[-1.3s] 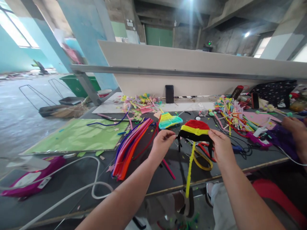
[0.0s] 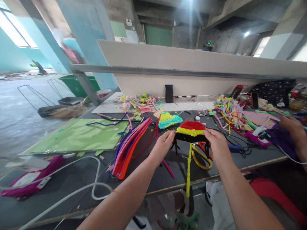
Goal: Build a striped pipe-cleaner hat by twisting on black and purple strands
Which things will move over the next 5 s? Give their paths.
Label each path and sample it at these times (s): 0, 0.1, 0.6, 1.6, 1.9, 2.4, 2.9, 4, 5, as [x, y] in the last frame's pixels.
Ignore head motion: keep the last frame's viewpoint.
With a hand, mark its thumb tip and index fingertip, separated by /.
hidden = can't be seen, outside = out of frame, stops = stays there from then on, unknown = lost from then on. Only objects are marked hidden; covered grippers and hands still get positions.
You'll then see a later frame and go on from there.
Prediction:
red, yellow and black pipe-cleaner hat: [191, 132] [189, 133] [182, 129] [181, 133] [181, 133] [177, 132] [179, 136] [177, 136] [175, 140]
left hand: [176, 134]/[179, 138] [177, 135]/[179, 139] [171, 131]/[172, 135] [170, 130]/[174, 131] [168, 129]/[172, 129] [166, 128]/[169, 129] [168, 129]/[170, 131] [181, 137]/[181, 129] [187, 139]/[189, 138]
right hand: [203, 131]/[201, 127] [202, 131]/[199, 128] [199, 135]/[196, 137] [194, 140]/[191, 146] [199, 136]/[192, 140] [198, 140]/[193, 144] [193, 151]/[193, 151] [192, 146]/[195, 151] [191, 148]/[190, 147]

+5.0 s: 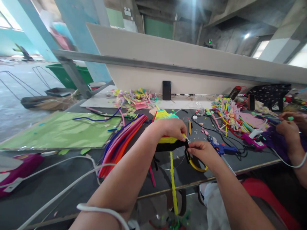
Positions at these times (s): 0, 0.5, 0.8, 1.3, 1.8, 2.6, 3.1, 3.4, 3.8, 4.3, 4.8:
red, yellow and black pipe-cleaner hat: [171, 141] [171, 143] [171, 143] [171, 143] [168, 148] [172, 147] [172, 146] [171, 146] [172, 144] [172, 148] [173, 147]
left hand: [183, 140]/[186, 139] [184, 144]/[187, 142] [185, 144]/[187, 145] [184, 142]/[185, 144] [189, 159]/[189, 161] [186, 150]/[186, 150] [189, 152]/[190, 153] [188, 150]/[189, 151] [186, 145]/[186, 146] [191, 150]/[192, 152] [193, 148]/[193, 149]

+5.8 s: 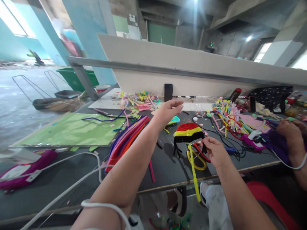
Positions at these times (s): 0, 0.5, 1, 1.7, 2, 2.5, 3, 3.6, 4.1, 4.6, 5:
red, yellow and black pipe-cleaner hat: [189, 133] [195, 124] [191, 125] [191, 126] [188, 129] [186, 130] [184, 133] [177, 142] [168, 132] [165, 130] [162, 127]
scissors with red and yellow handles: [196, 153] [196, 153] [196, 153] [196, 153] [196, 153] [196, 153] [196, 153] [196, 153] [194, 148] [193, 150] [217, 144]
left hand: [185, 108]/[185, 105] [178, 127]/[180, 132] [174, 132]/[176, 136] [174, 132]/[175, 135] [177, 136]/[175, 140] [176, 138]/[174, 139] [173, 133]/[176, 132] [175, 137]/[178, 136] [165, 128]/[170, 127] [160, 126]/[166, 125] [158, 124]/[164, 122]
right hand: [203, 139]/[203, 143] [208, 136]/[208, 138] [204, 137]/[204, 139] [202, 138]/[202, 140] [199, 139]/[199, 142] [196, 141]/[196, 140] [198, 144]/[198, 143] [194, 146]/[194, 147] [191, 162]/[190, 148] [198, 158]/[196, 147] [209, 150]/[211, 135]

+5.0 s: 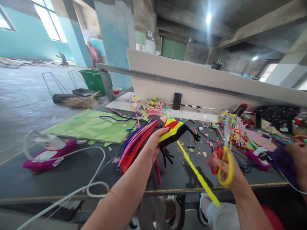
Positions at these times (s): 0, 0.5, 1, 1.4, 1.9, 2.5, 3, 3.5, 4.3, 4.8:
red, yellow and black pipe-cleaner hat: [172, 132] [172, 131] [176, 137] [178, 138] [177, 138] [177, 138] [175, 136] [173, 133] [172, 129] [178, 136]
scissors with red and yellow handles: [224, 153] [219, 162] [214, 158] [213, 158] [214, 157] [214, 160] [216, 156] [214, 164] [210, 177] [205, 178]
left hand: [170, 129]/[175, 128] [167, 129]/[172, 129] [174, 133]/[177, 132] [176, 134]/[177, 133] [176, 135]/[178, 134] [175, 134]/[178, 133] [173, 133]/[176, 132] [170, 131]/[173, 130] [168, 128]/[170, 127] [175, 134]/[177, 130]
right hand: [215, 159]/[217, 145] [221, 168]/[216, 153] [217, 166]/[214, 152] [215, 164]/[213, 151] [216, 164]/[214, 150] [214, 163]/[212, 152] [213, 162]/[212, 152] unknown

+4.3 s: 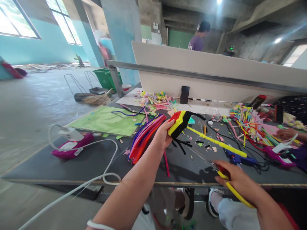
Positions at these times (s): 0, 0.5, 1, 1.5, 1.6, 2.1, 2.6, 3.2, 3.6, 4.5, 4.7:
red, yellow and black pipe-cleaner hat: [179, 123] [186, 130] [189, 132] [189, 134] [189, 134] [187, 132] [186, 132] [186, 133] [186, 132] [182, 128] [187, 136]
scissors with red and yellow handles: [222, 174] [215, 175] [214, 173] [212, 171] [212, 171] [211, 167] [211, 168] [210, 168] [208, 168] [204, 155] [205, 155]
left hand: [175, 122]/[178, 120] [183, 128]/[185, 124] [187, 130]/[189, 127] [188, 131]/[189, 127] [187, 131]/[189, 127] [185, 130]/[185, 128] [184, 129]/[183, 127] [185, 130]/[185, 128] [185, 130]/[186, 127] [180, 125]/[182, 122] [185, 131]/[188, 127]
right hand: [218, 177]/[212, 164] [213, 180]/[207, 170] unknown

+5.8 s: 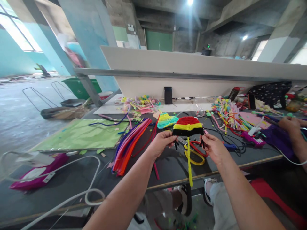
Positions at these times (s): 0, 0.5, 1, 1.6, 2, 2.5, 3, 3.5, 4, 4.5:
red, yellow and black pipe-cleaner hat: [188, 127] [188, 126] [189, 125] [187, 125] [187, 125] [197, 122] [197, 124] [188, 124] stops
bundle of purple, pink and orange pipe cleaners: [129, 144] [129, 144] [129, 144] [129, 144] [129, 144] [129, 144] [129, 144] [129, 144] [131, 146] [142, 135]
left hand: [177, 137]/[177, 140] [177, 137]/[176, 139] [176, 135]/[178, 137] [175, 135]/[176, 138] [175, 134]/[178, 136] [142, 121]/[143, 118] [130, 131]/[130, 133] [133, 131]/[131, 134] [140, 130]/[139, 133] [156, 145]/[157, 145]
right hand: [202, 137]/[203, 137] [203, 137]/[203, 138] [203, 137]/[203, 136] [202, 136]/[203, 136] [201, 135]/[200, 135] [209, 136]/[209, 135] [209, 136]/[207, 136] [204, 134]/[203, 135] stops

